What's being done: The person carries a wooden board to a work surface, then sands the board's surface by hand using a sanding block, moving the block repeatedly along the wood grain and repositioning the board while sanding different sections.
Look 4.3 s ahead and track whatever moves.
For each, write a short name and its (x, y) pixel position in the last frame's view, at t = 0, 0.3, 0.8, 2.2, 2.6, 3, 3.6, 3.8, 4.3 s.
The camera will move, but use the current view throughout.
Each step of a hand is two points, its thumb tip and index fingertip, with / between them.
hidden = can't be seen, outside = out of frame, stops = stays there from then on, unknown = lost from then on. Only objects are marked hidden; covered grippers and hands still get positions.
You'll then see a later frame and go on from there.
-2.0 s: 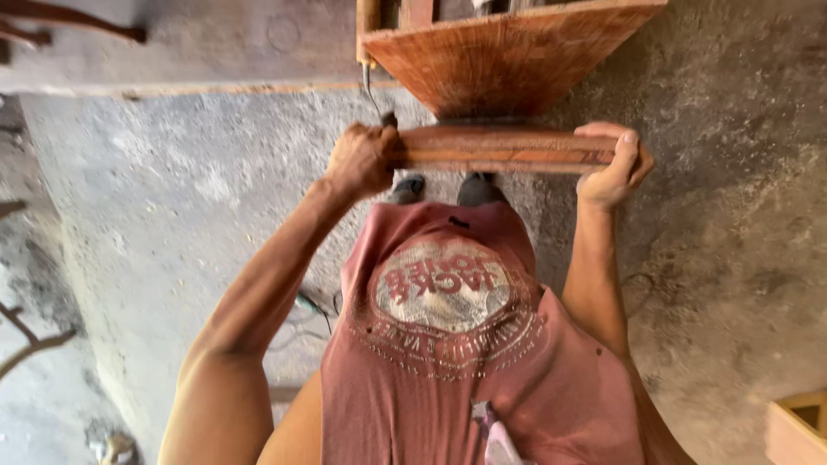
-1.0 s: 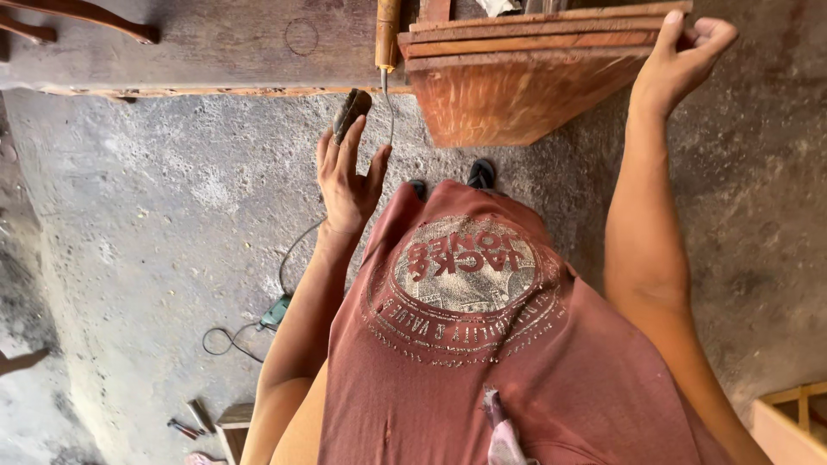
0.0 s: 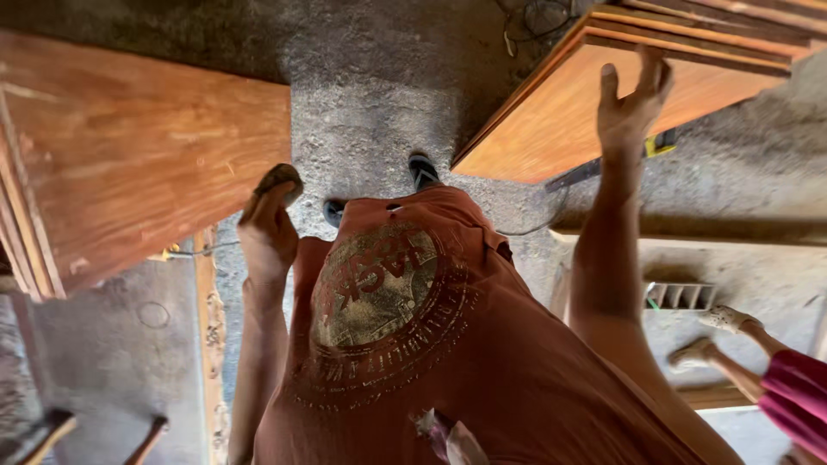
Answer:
dark sanding block: (280, 181) (391, 102) (471, 66) hidden hidden (192, 253) (146, 249) (124, 227) outside
pair of reddish wooden boards: (588, 116) (588, 116) (627, 98) (545, 186) (443, 186) (320, 166) (207, 119) (182, 93) (172, 138)
left hand: (272, 199)/(285, 180) (385, 125)/(398, 105) (477, 105)/(479, 72) (447, 178)/(449, 169) (307, 224)/(313, 179) (222, 284)/(209, 273) (176, 247)/(176, 243) (157, 240)/(142, 230) (13, 292)/outside
right hand: (606, 53)/(645, 31) (627, 37)/outside (617, 53)/(680, 20) (683, 198)/(636, 194) (550, 177)/(559, 146) (364, 62)/(353, 91) (69, 3)/(102, 39) outside/(53, 5) outside

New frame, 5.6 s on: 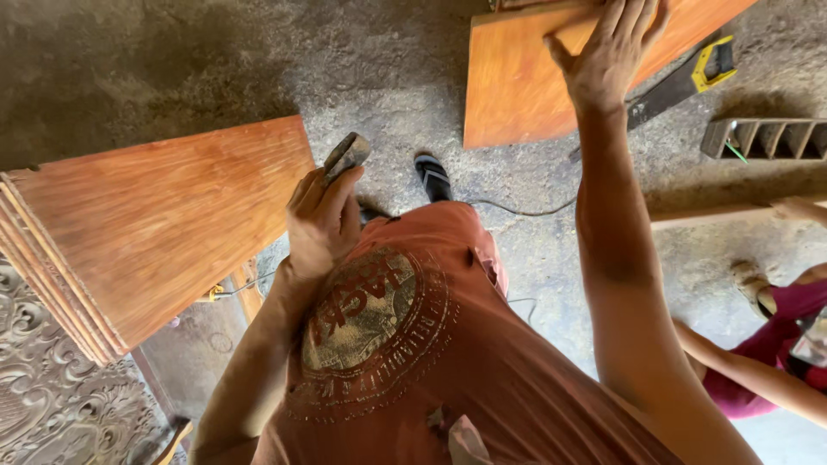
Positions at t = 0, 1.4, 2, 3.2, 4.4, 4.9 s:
dark sanding block: (346, 155) hidden hidden hidden (183, 337) (218, 300)
pair of reddish wooden boards: (569, 71) (514, 202) (412, 247) (165, 187) (175, 221) (175, 221)
left hand: (346, 185)/(357, 166) (419, 211)/(418, 189) (301, 259)/(296, 252) (196, 276)/(203, 277) (202, 341)/(184, 336) (232, 304)/(220, 298)
right hand: (543, 40)/outside (621, 247)/(611, 208) (523, 267)/(500, 240) (42, 104)/(86, 125) (156, 158)/(169, 140) (349, 174)/(354, 146)

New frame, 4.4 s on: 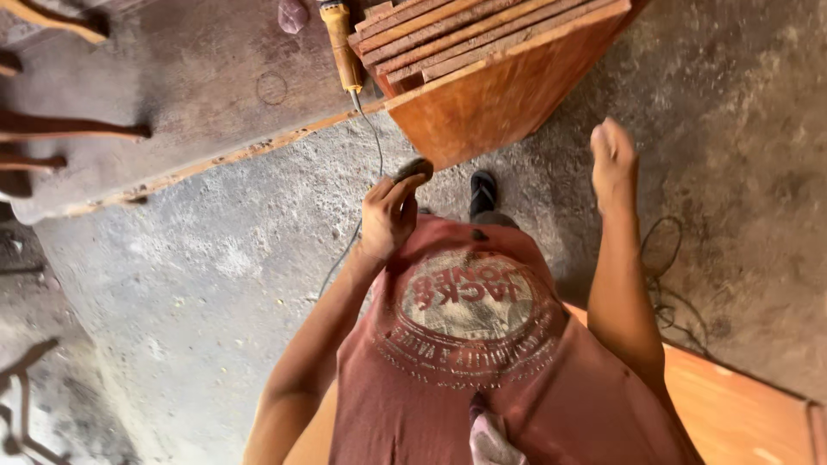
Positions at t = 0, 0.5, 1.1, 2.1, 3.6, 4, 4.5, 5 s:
dark sanding block: (413, 172) (462, 204) (630, 315) hidden hidden hidden (451, 104) (432, 216)
reddish wooden board with pale patches: (730, 413) (730, 413) (685, 413) (634, 420) (586, 330) (542, 213) (526, 126) (503, 108)
reddish wooden board: outside outside (786, 459) (664, 429) (593, 305) (542, 200) (529, 97) (520, 45)
left hand: (410, 193)/(420, 178) (458, 219)/(466, 207) (624, 325)/(637, 320) (636, 401)/(652, 392) (502, 303)/(506, 288) (462, 230)/(461, 222) (491, 141)/(472, 105) (435, 227)/(433, 213)
right hand: (603, 125)/(604, 122) (603, 308)/(619, 301) outside outside/(690, 461) (704, 361)/(677, 347) (652, 189)/(624, 192) (633, 51)/(615, 51) (539, 83)/(557, 34)

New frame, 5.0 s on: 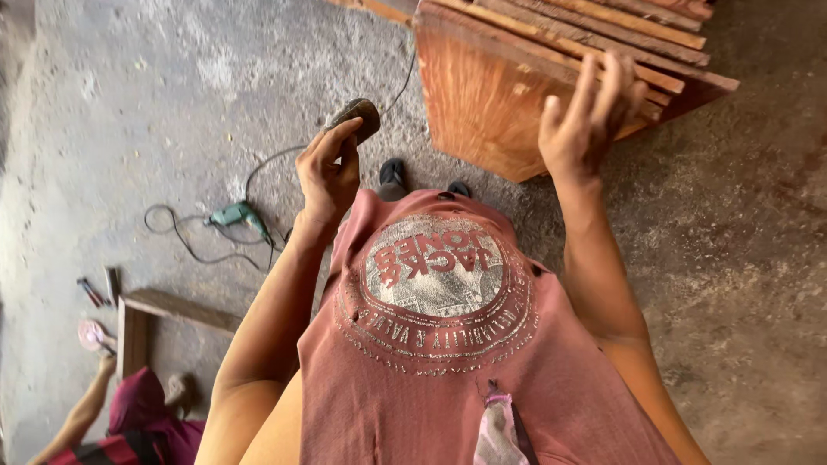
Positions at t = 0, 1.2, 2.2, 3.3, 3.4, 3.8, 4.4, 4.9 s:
dark sanding block: (355, 121) (292, 202) hidden outside outside outside outside outside
reddish wooden board with pale patches: (510, 103) (365, 131) outside outside outside outside outside outside
left hand: (352, 135)/(358, 119) (266, 189)/(289, 190) (47, 76)/(67, 37) outside outside outside outside outside
right hand: (551, 98)/(596, 59) (270, 143)/(280, 110) outside outside outside outside outside outside

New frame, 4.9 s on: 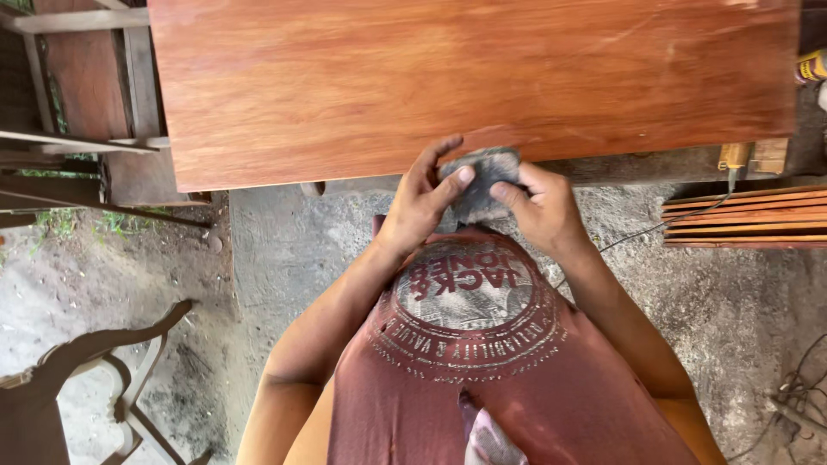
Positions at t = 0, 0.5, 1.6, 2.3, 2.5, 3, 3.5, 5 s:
dark sanding block: (481, 182) (536, 200) (587, 86) (688, 11) (680, 5) outside (633, 10) (763, 4)
left hand: (466, 179)/(462, 145) (528, 204)/(529, 193) outside outside outside outside outside outside
right hand: (493, 189)/(485, 173) (538, 205)/(530, 185) (624, 86)/(625, 73) (669, 27)/(681, 3) (659, 8)/outside (696, 4)/(704, 1) (640, 10)/outside (689, 20)/(708, 1)

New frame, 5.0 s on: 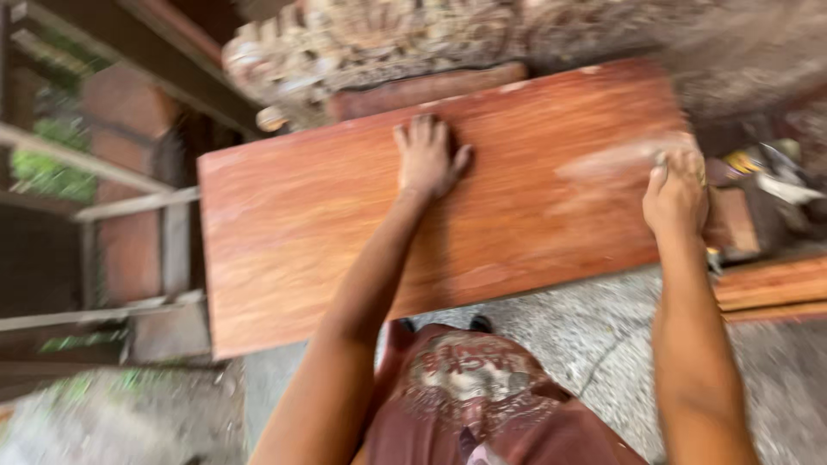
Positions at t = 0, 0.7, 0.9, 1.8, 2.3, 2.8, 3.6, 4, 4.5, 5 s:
dark sanding block: (681, 163) (692, 154) (663, 156) (693, 152) (614, 178) (641, 169) (610, 138) (651, 123) (600, 113) (542, 106)
left hand: (466, 148)/(436, 121) (462, 156)/(431, 129) (461, 157)/(430, 132) (460, 157)/(430, 130) (460, 156)/(430, 130) (461, 156)/(430, 131) (461, 156)/(433, 132) (446, 146)/(435, 130) stops
right hand: (630, 177)/(639, 161) (646, 174)/(653, 174) (640, 165)/(643, 154) (653, 160)/(655, 150) (628, 180)/(630, 169) (619, 182)/(627, 169) (577, 153)/(578, 140) (600, 135)/(602, 125) (578, 122)/(580, 113) (529, 110)/(532, 100)

